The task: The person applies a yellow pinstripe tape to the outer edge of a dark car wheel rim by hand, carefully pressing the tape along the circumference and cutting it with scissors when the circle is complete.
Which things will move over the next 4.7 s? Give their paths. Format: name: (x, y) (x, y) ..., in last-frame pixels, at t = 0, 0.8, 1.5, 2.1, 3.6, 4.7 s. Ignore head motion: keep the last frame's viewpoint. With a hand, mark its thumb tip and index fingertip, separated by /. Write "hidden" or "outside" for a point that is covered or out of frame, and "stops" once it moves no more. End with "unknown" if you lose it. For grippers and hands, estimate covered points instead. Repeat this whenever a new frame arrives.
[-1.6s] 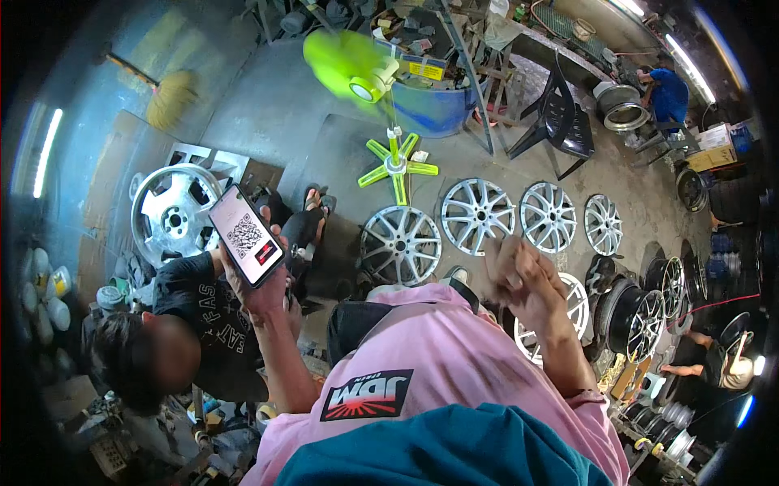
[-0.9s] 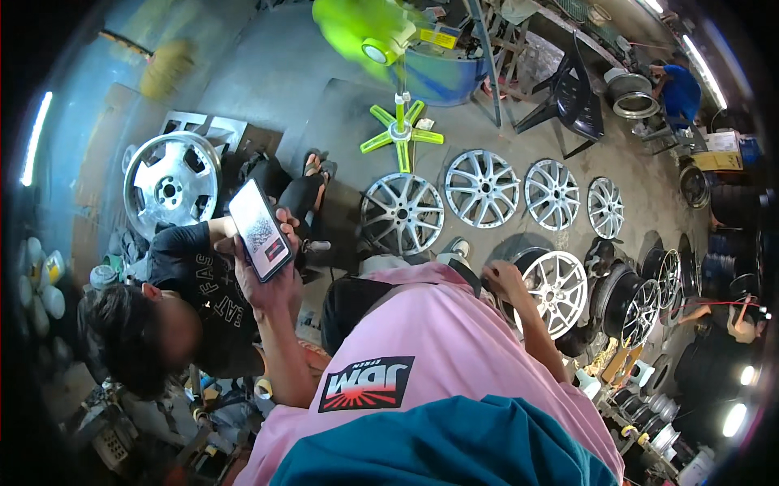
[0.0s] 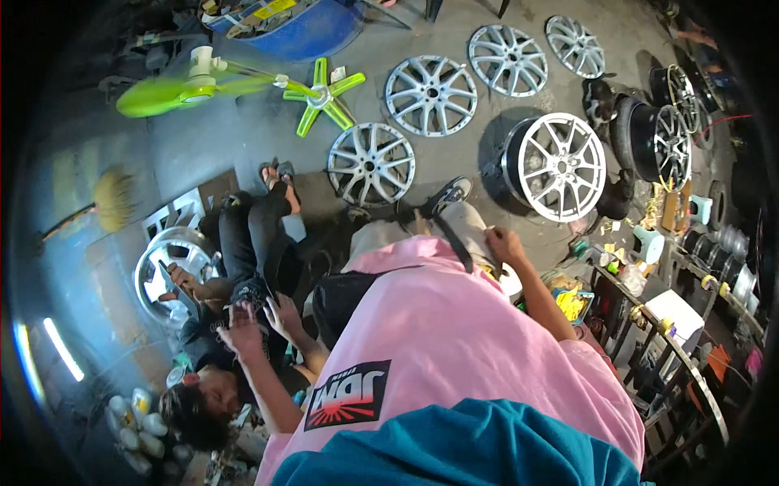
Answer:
left hand: (214, 324)/(232, 302) (566, 192)/(539, 184) (603, 220)/(577, 190) (657, 289)/(647, 273) (704, 203)/(703, 204) (687, 208)/(685, 206)
right hand: (484, 233)/(488, 236) (519, 264)/(514, 271) (583, 265)/(576, 270) (609, 300)/(606, 302) (645, 243)/(646, 238) (635, 213)/(635, 209)

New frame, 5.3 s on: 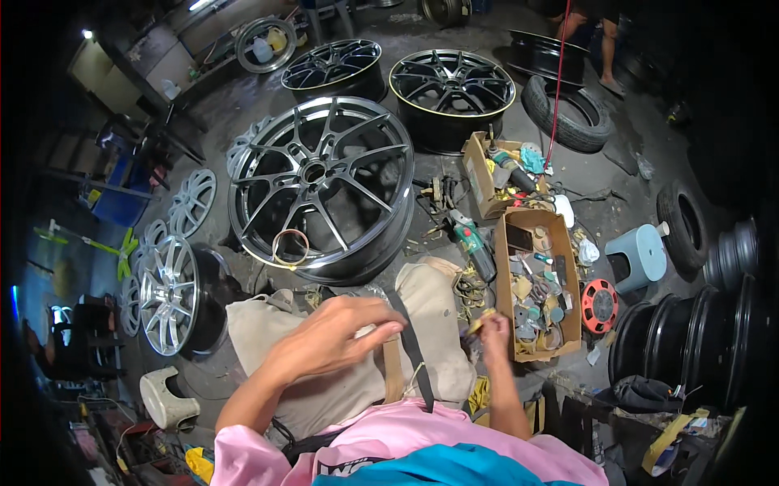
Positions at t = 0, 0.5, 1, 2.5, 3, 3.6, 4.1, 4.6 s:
yellow tape roll with red core: (482, 322) (484, 301) (478, 311) (436, 277) (432, 279) (405, 269) (414, 233) (478, 294)
left hand: (393, 327)/(395, 322) (453, 305)/(456, 274) (476, 280)/(476, 279) (420, 243)/(416, 241) (393, 222)/(395, 215) (378, 228)/(374, 232) (384, 238)/(377, 229) (418, 253)/(421, 250)
right hand: (481, 318)/(486, 317) (519, 282)/(500, 272) (492, 297)/(485, 282) (442, 302)/(446, 243) (424, 294)/(427, 289) (396, 264)/(402, 280) (412, 242)/(417, 245) (476, 297)/(481, 300)

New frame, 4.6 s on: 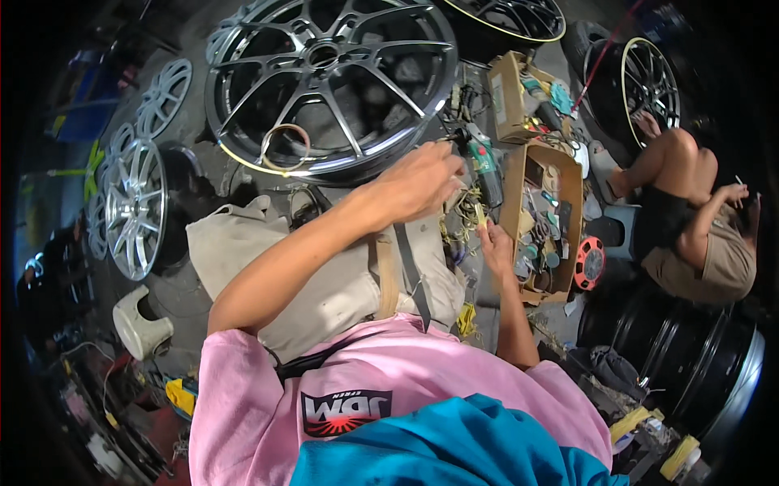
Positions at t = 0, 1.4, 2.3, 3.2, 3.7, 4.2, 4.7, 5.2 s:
yellow tape roll with red core: (482, 222) (432, 191) (423, 156) (443, 191) (463, 228) stops
short piece of yellow tape: hidden hidden (386, 136) (432, 110) (462, 147) (462, 144) (468, 155) (476, 177)
left hand: (449, 177)/(450, 174) (430, 167)/(419, 171) (393, 151)/(374, 118) (398, 98)/(403, 99) (451, 138)/(458, 120) (444, 151)/(450, 137) (447, 163)/(452, 163) (466, 171)/(466, 176)
right hand: (482, 226)/(484, 229) (431, 216)/(441, 212) (419, 164)/(426, 171) (455, 130)/(465, 116) (477, 157)/(484, 150) (471, 156)/(483, 133) (473, 169)/(473, 154) (486, 187)/(491, 167)

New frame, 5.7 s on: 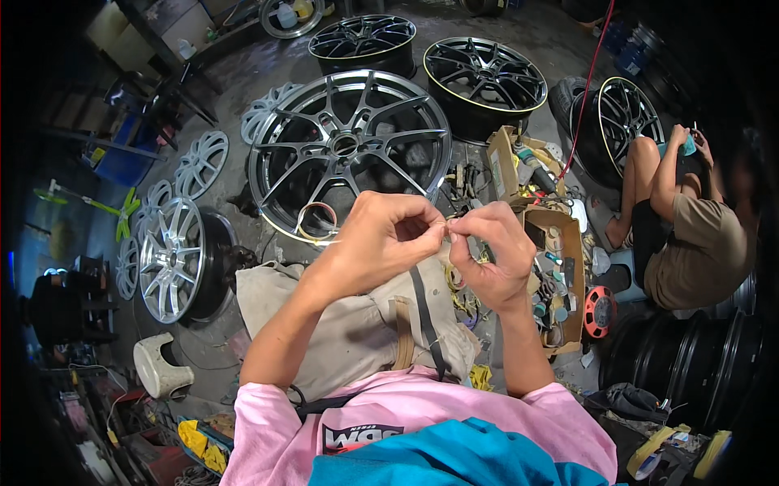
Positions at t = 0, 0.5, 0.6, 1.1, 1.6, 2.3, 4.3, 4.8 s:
short piece of yellow tape: (447, 226) (456, 223) (453, 224) (469, 237) hidden hidden hidden hidden
left hand: (442, 231)/(438, 231) (448, 233)/(447, 221) (445, 232)/(445, 225) (459, 251)/(460, 241) (463, 335)/(455, 325) (461, 342)/(450, 330) (460, 376)/(452, 346) (474, 474)/(481, 468)
right hand: (458, 234)/(458, 224) (464, 234)/(465, 214) (461, 234)/(461, 219) (468, 245)/(479, 234) outside outside (453, 372)/(456, 372) (456, 398)/(456, 405)

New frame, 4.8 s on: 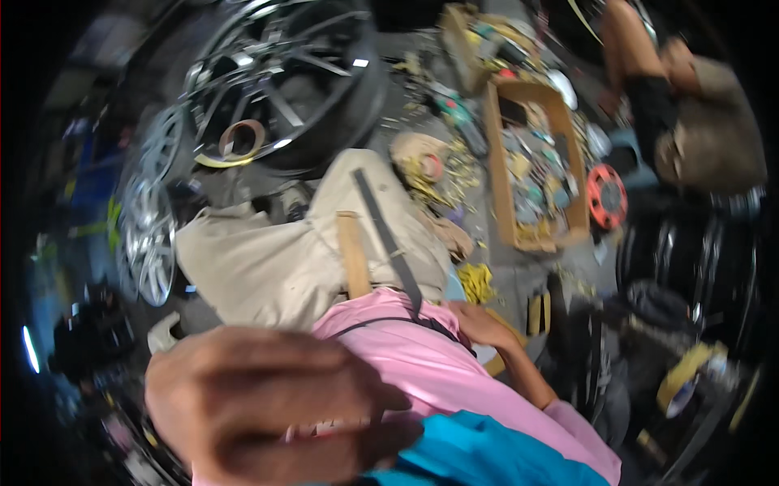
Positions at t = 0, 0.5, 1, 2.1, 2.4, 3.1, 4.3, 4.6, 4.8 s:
dark grey spoked wheel rim: (282, 75) (282, 75) (280, 71) (256, 80) stops
thin yellow tape roll: (241, 140) (241, 140) (241, 140) (209, 145) (214, 163) (228, 170) (238, 168) (234, 171) (242, 167)
left hand: (383, 430)/(395, 421) (179, 169)/(194, 173) (231, 141)/(244, 150) (207, 144)/(218, 149) (210, 147)/(221, 150) stops
right hand: (447, 308)/(451, 316) (281, 129)/(280, 119) (328, 25)/(347, 20) (207, 129)/(204, 124) (211, 161)/(199, 155) (222, 178)/(219, 167) (239, 181)/(226, 167) (235, 182)/(223, 169) (243, 178)/(231, 165)

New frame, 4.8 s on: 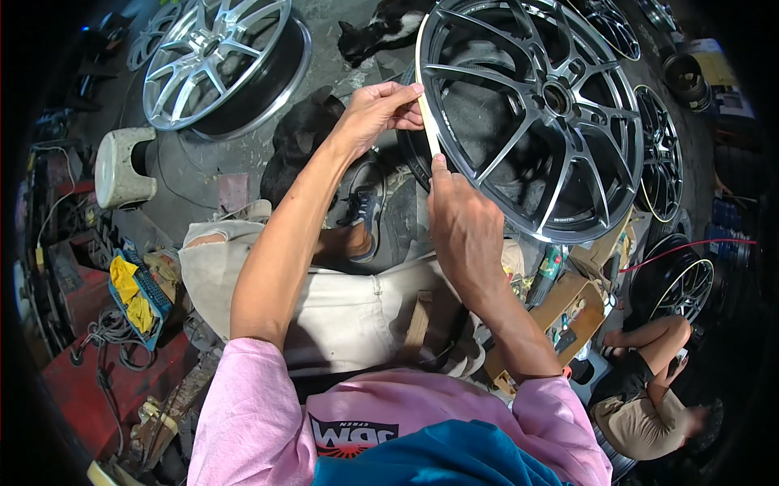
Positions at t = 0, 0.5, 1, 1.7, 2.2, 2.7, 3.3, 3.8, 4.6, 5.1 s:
thin yellow tape roll: (438, 166) (441, 172) (449, 175) (455, 178) (448, 177) (443, 176) (437, 178) (439, 194) stops
left hand: (418, 88)/(421, 100) (419, 91)/(423, 102) (418, 88)/(426, 101) (426, 97)/(427, 104) (425, 103)/(426, 107) (423, 101)/(426, 105) (424, 101)/(425, 105) (418, 99)/(421, 105) (414, 99)/(418, 102) (411, 88)/(422, 100)
right hand: (435, 191)/(440, 158) (441, 197)/(443, 166) (441, 203)/(444, 165) (454, 204)/(456, 170) (447, 202)/(446, 175) (443, 202)/(445, 174) (439, 207)/(443, 176) (441, 199)/(462, 168) (445, 201)/(465, 172) (444, 205)/(452, 170)

